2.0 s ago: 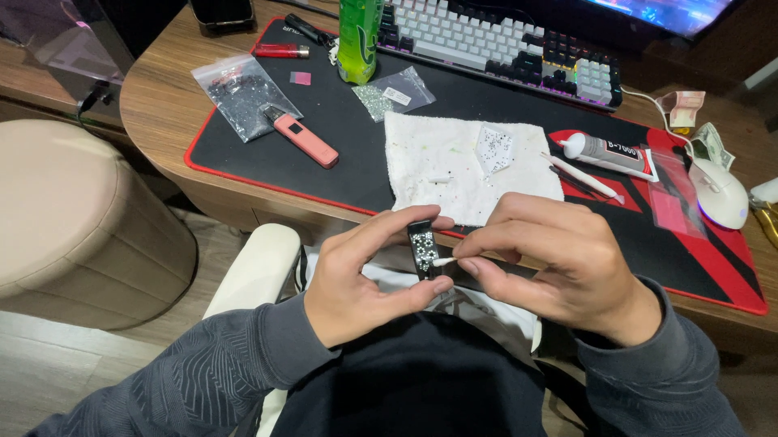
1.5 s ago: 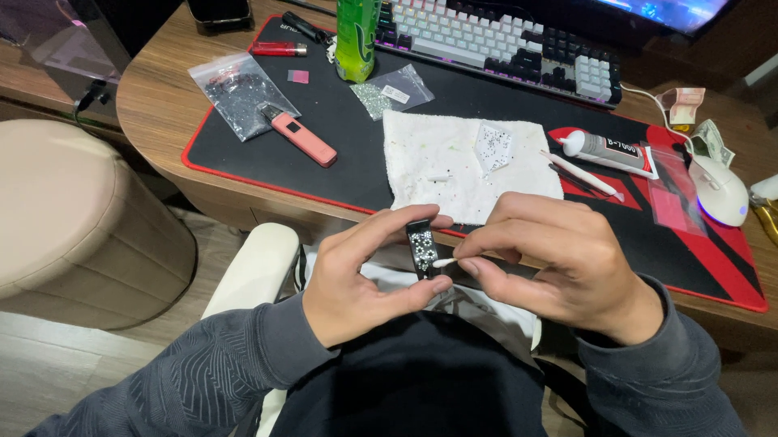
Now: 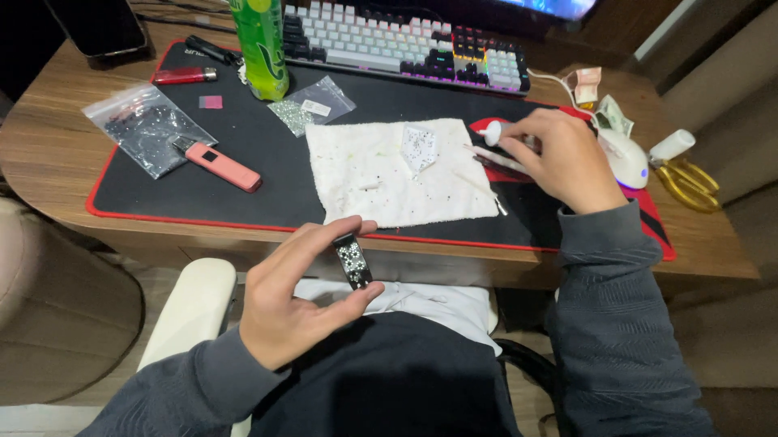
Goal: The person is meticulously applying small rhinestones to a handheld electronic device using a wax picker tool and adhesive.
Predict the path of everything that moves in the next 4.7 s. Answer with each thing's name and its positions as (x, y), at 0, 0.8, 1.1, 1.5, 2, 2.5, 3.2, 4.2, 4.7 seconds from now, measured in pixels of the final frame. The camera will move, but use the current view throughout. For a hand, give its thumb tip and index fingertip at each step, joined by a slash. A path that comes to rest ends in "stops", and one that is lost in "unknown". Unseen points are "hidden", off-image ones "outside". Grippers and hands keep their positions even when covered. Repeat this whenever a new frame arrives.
black rhinestone-decorated device: (353, 261) (350, 229) (365, 220) (368, 230) (364, 255) stops
white wax picker pen with pink end: (506, 161) (487, 154) (499, 101) (508, 117) (493, 119) (495, 112) (499, 103) (467, 108) (463, 109)
left hand: (381, 281)/(356, 223) (377, 246)/(347, 193) (389, 240)/(366, 181) (389, 254)/(364, 190) (389, 282)/(370, 220) (392, 281)/(377, 223) stops
right hand: (505, 141)/(503, 140) (486, 148)/(485, 150) (482, 102)/(489, 100) (500, 107)/(479, 98) (451, 120)/(437, 116) (455, 122)/(443, 130) (447, 115)/(445, 120) (426, 121)/(426, 125) (422, 126)/(423, 130)

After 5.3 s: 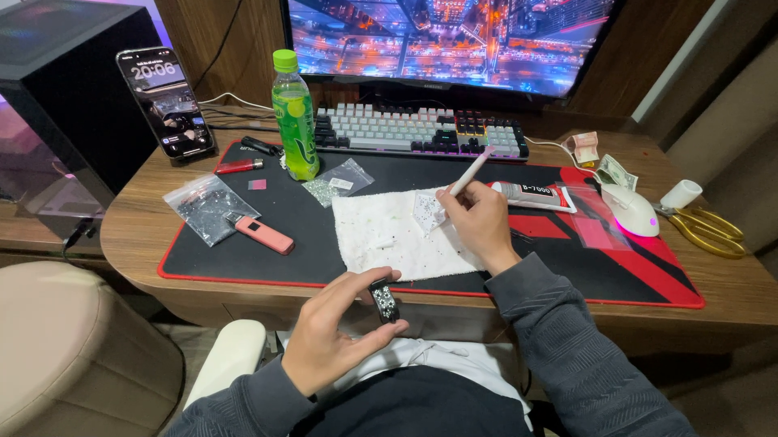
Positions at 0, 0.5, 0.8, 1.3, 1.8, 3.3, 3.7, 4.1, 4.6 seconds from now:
black rhinestone-decorated device: (384, 301) (383, 300) (383, 301) (386, 302) (385, 302) (353, 288) (343, 294) (338, 296) (334, 303)
white wax picker pen with pink end: (466, 176) (473, 164) (460, 161) (452, 168) (452, 168) (452, 255) (455, 285) (455, 305) (449, 332)
left hand: (405, 325)/(391, 274) (405, 324)/(390, 272) (405, 324)/(390, 273) (405, 324)/(393, 274) (405, 324)/(392, 274) (380, 310)/(353, 255) (377, 316)/(338, 258) (372, 318)/(331, 262) (360, 318)/(323, 271)
right hand: (441, 193)/(442, 197) (442, 180)/(444, 181) (432, 178)/(434, 185) (428, 183)/(429, 187) (428, 184)/(428, 189) (395, 277)/(394, 279) (391, 298)/(390, 288) (387, 310)/(385, 300) (378, 326)/(375, 315)

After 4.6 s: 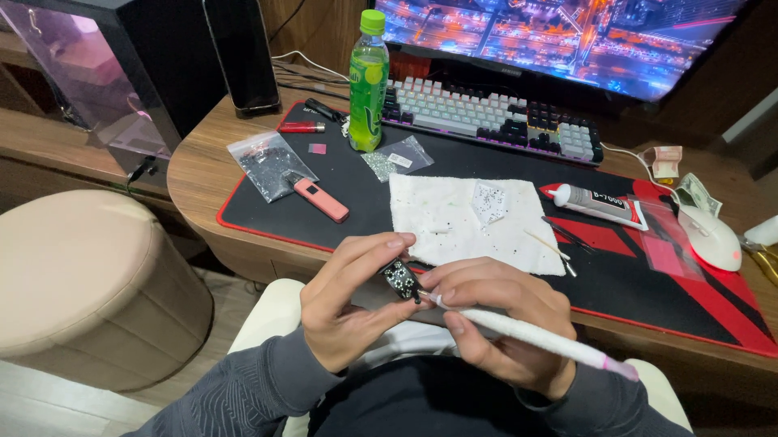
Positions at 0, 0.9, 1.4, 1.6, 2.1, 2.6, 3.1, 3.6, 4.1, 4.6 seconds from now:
white wax picker pen with pink end: (529, 334) (518, 339) (516, 339) (516, 338) (513, 336) (514, 332) (571, 227) (547, 181) (539, 185) (537, 177)
left hand: (423, 301)/(396, 246) (421, 294)/(397, 244) (420, 296)/(399, 246) (421, 295)/(398, 245) (421, 292)/(400, 245) (420, 293)/(401, 243) (432, 296)/(400, 230) (435, 297)/(407, 234) stops
right hand: (449, 313)/(446, 301) (442, 308)/(441, 301) (442, 309)/(439, 300) (442, 308)/(441, 301) (442, 308)/(440, 298) (441, 304)/(439, 296) (503, 215)/(503, 216) (511, 192)/(504, 195) (503, 196)/(497, 200) (505, 183)/(499, 188)

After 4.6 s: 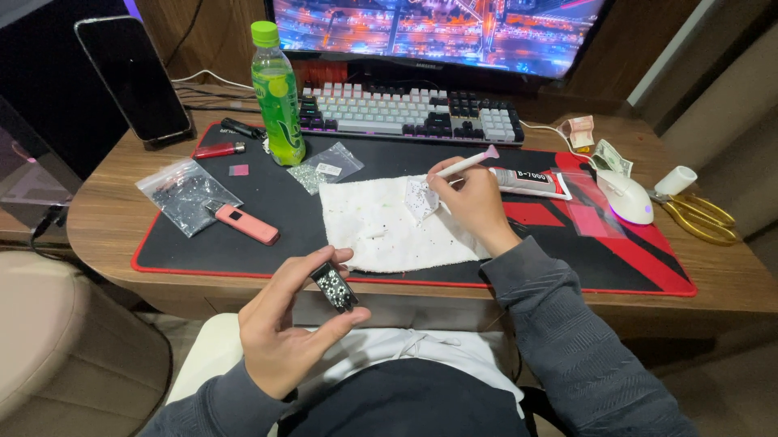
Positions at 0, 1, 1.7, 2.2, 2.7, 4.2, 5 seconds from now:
black rhinestone-decorated device: (334, 286) (333, 287) (332, 284) (335, 284) (328, 280) (321, 271) (323, 271)
white wax picker pen with pink end: (462, 166) (456, 166) (469, 160) (472, 160) (430, 220) (424, 263) (428, 245)
left hand: (367, 308)/(330, 252) (368, 307)/(331, 253) (368, 305)/(329, 250) (369, 305)/(331, 251) (365, 299)/(322, 245) (357, 289)/(317, 239) (359, 293)/(318, 237)
right hand: (433, 177)/(428, 183) (432, 180)/(429, 191) (437, 169)/(431, 173) (461, 155)/(459, 163) (385, 247)/(376, 238) (356, 274)/(354, 272) (366, 264)/(361, 262)

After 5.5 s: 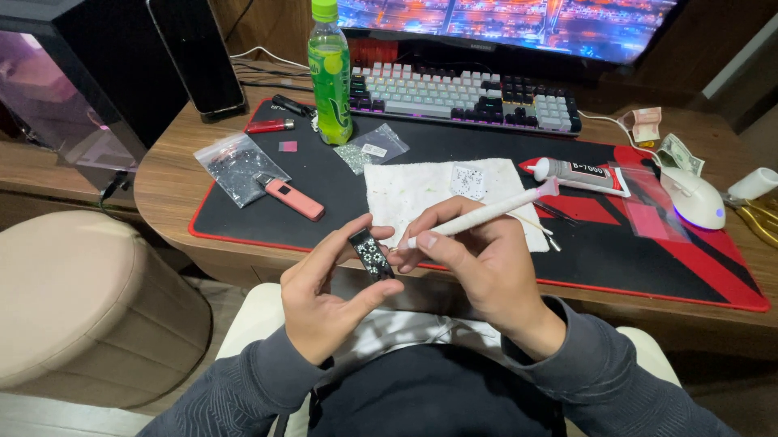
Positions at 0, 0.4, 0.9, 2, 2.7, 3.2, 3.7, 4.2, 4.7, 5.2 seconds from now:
white wax picker pen with pink end: (478, 216) (476, 199) (518, 200) (521, 155) (514, 158) (513, 157) (521, 154) (485, 208) (478, 219) (478, 221)
left hand: (403, 285)/(365, 219) (399, 285)/(362, 220) (401, 280)/(367, 220) (404, 280)/(372, 222) (404, 281)/(372, 220) (404, 280)/(372, 220) (405, 281)/(372, 221) (411, 283)/(383, 226) stops
right hand: (419, 235)/(410, 238) (484, 200)/(470, 183) (532, 180)/(527, 169) (490, 176)/(488, 178) (482, 181)/(479, 187) (483, 181)/(478, 188) (486, 174)/(485, 177) (426, 243)/(418, 242) (415, 254)/(405, 256) (414, 256)/(405, 256)

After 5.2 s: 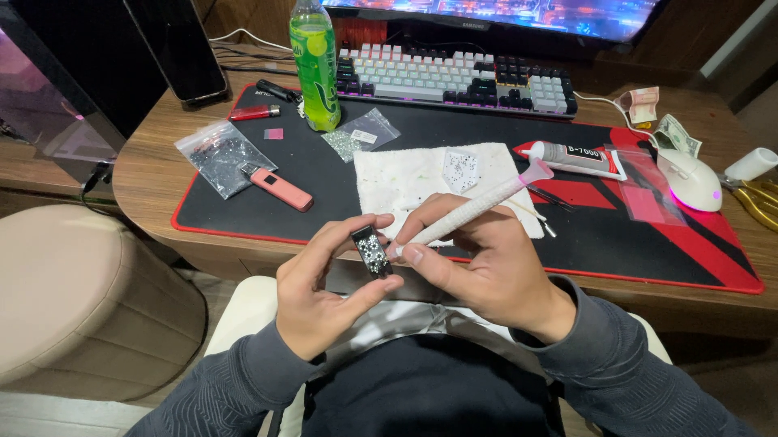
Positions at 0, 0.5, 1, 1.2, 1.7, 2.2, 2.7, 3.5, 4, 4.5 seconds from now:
white wax picker pen with pink end: (470, 211) (468, 212) (468, 213) (469, 209) (470, 209) (468, 210) (468, 205) (450, 207) stops
left hand: (402, 279)/(373, 218) (402, 279)/(374, 220) (401, 277)/(373, 220) (402, 277)/(374, 220) (402, 279)/(374, 220) (402, 279)/(375, 221) (403, 279)/(375, 219) (391, 267)/(365, 222) stops
right hand: (404, 250)/(395, 249) (402, 250)/(394, 250) (403, 251)/(397, 251) (403, 249)/(397, 249) (405, 252)/(396, 250) (404, 251)/(397, 251) (406, 248)/(401, 243) (416, 238)/(409, 237) stops

